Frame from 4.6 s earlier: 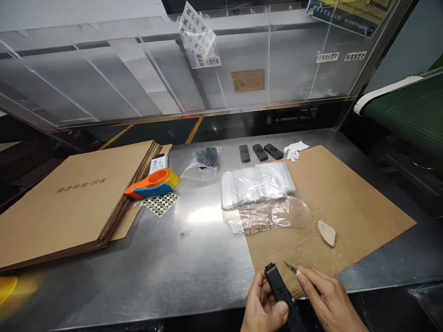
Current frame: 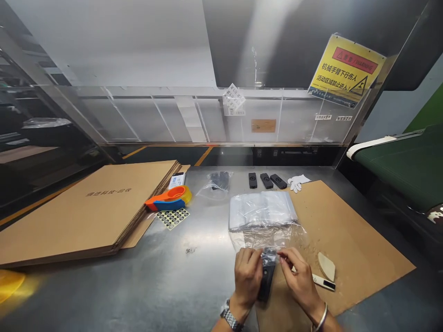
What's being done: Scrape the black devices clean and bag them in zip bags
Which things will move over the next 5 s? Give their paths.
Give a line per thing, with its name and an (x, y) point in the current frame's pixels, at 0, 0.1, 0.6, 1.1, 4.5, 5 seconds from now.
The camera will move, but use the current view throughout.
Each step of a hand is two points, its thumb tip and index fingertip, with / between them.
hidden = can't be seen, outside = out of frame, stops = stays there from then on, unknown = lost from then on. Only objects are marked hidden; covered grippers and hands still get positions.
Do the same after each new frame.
black plastic device shell: (267, 277) (267, 277) (281, 304) (281, 303) hidden hidden
black plastic device shell: (278, 181) (278, 181) (278, 181) (278, 181) (278, 177) (284, 213)
clear zip bag: (269, 249) (260, 246) (259, 260) (269, 271) hidden hidden
left hand: (257, 257)/(264, 252) (244, 258)/(249, 251) (250, 272)/(255, 268) (267, 293)/(275, 281) unknown
right hand: (283, 259)/(275, 257) (278, 264)/(276, 265) (292, 307)/(289, 319) (293, 307)/(292, 317) (280, 176)/(280, 179) unknown

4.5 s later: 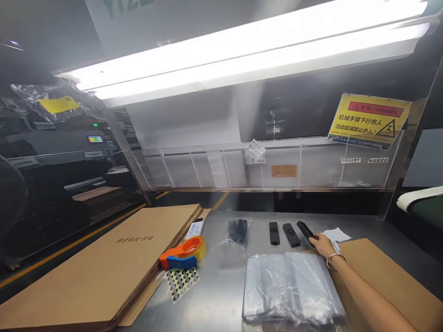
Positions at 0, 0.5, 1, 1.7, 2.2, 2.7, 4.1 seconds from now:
black plastic device shell: (307, 232) (324, 306) outside outside outside outside outside

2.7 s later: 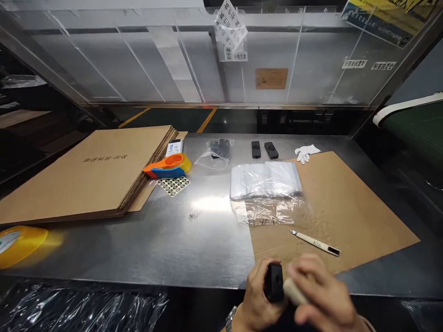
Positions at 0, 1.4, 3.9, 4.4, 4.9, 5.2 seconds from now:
black plastic device shell: (274, 282) (261, 271) (246, 261) (243, 263) (235, 268) (225, 273)
utility knife: (316, 243) (316, 243) hidden hidden (271, 307) (263, 309)
beige wedge-shaped scrubbing pad: (294, 291) (274, 291) (292, 250) stops
left hand: (286, 289)/(282, 267) (249, 240)/(261, 237) (227, 248)/(231, 230) (223, 254)/(226, 234) (210, 268)/(211, 241) (196, 282)/(198, 250)
right hand: (300, 302)/(293, 263) (281, 304)/(273, 279) unknown

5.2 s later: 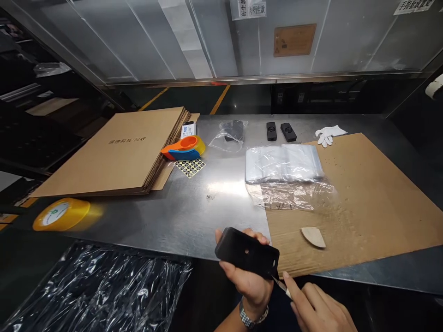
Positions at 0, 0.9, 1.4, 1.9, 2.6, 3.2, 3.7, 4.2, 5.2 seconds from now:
black plastic device shell: (247, 254) (252, 247) (256, 248) (258, 250) (263, 249) (269, 252) (271, 251) (283, 254) (302, 287)
utility knife: (289, 293) (306, 279) (307, 275) (309, 276) (313, 277) (311, 282) (312, 284) (326, 275) (339, 249)
left hand: (219, 260)/(219, 230) (227, 249)/(227, 224) (233, 237)/(236, 218) (234, 241)/(236, 219) (244, 231)/(247, 216) (254, 230)/(254, 218) (253, 234)/(254, 216) (271, 228)/(294, 245) (290, 246)/(314, 274)
right hand: (294, 300)/(283, 275) (308, 292)/(291, 264) (311, 288)/(295, 261) (312, 290)/(294, 265) (316, 287)/(301, 268) (313, 285)/(301, 279) (303, 287)/(301, 306) (309, 287)/(303, 284) (304, 251)/(298, 251)

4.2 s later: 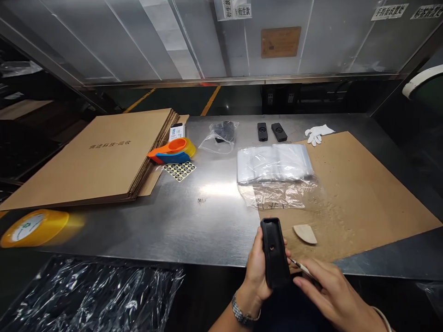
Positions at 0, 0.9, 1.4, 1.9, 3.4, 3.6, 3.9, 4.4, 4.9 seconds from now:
black plastic device shell: (275, 253) (294, 284) (291, 279) (281, 268) (288, 230) stops
utility knife: (307, 271) (310, 247) (311, 251) (304, 262) (348, 227) stops
clear zip bag: hidden hidden hidden hidden (279, 187) (281, 183) (288, 190) (290, 200) (288, 204)
left hand: (263, 228)/(286, 243) (282, 244)/(306, 270) (280, 243)/(292, 243) unknown
right hand: (300, 283)/(294, 281) (294, 249)/(289, 249) (298, 254)/(294, 238) (287, 275)/(287, 250) (282, 180)/(275, 177) (285, 183)/(280, 187) (296, 203)/(289, 205) (301, 210)/(303, 220) (299, 217)/(304, 225)

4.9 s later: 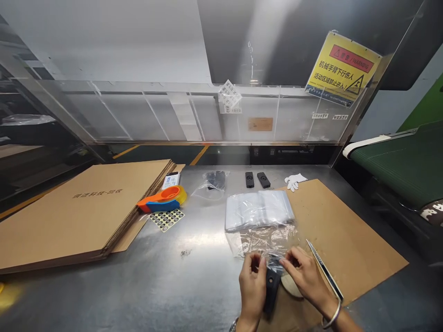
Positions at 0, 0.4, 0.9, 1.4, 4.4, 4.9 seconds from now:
black plastic device shell: (271, 286) (271, 286) (287, 313) (278, 313) hidden hidden
black plastic device shell: (264, 180) (264, 180) (264, 180) (264, 180) (264, 180) (263, 212)
clear zip bag: (270, 249) (257, 249) (259, 262) (263, 270) hidden hidden
left hand: (266, 260)/(264, 258) (247, 262)/(253, 249) (248, 271)/(253, 264) (262, 296)/(270, 290) unknown
right hand: (280, 262)/(285, 270) (275, 273)/(277, 283) (296, 314)/(293, 322) (289, 315)/(287, 319) (269, 179)/(271, 181) unknown

